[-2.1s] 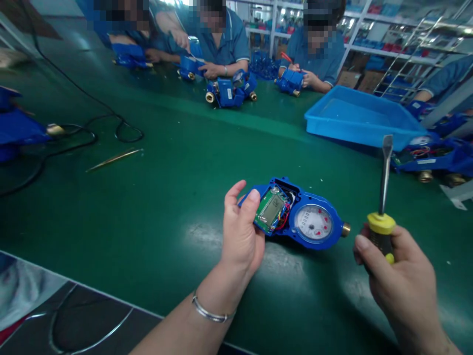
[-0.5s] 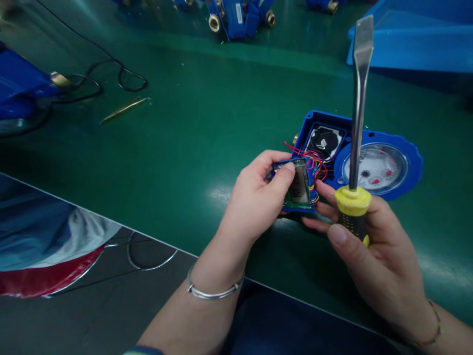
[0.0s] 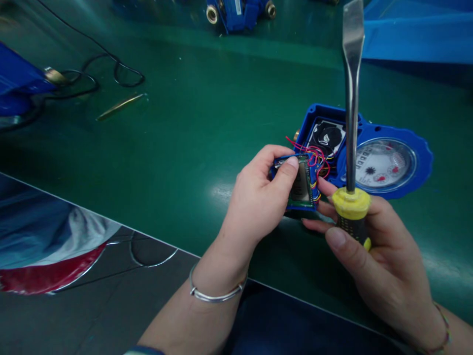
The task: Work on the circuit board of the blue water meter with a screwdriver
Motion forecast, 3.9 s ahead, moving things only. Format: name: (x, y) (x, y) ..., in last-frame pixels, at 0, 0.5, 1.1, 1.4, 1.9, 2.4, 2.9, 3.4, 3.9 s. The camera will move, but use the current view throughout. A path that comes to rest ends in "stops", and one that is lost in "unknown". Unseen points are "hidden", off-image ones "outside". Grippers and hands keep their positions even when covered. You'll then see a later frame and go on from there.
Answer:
flathead screwdriver with yellow and black handle: (350, 166) (345, 168) (344, 170) (343, 170) (340, 170) (339, 172) (339, 171) (338, 175) (345, 173)

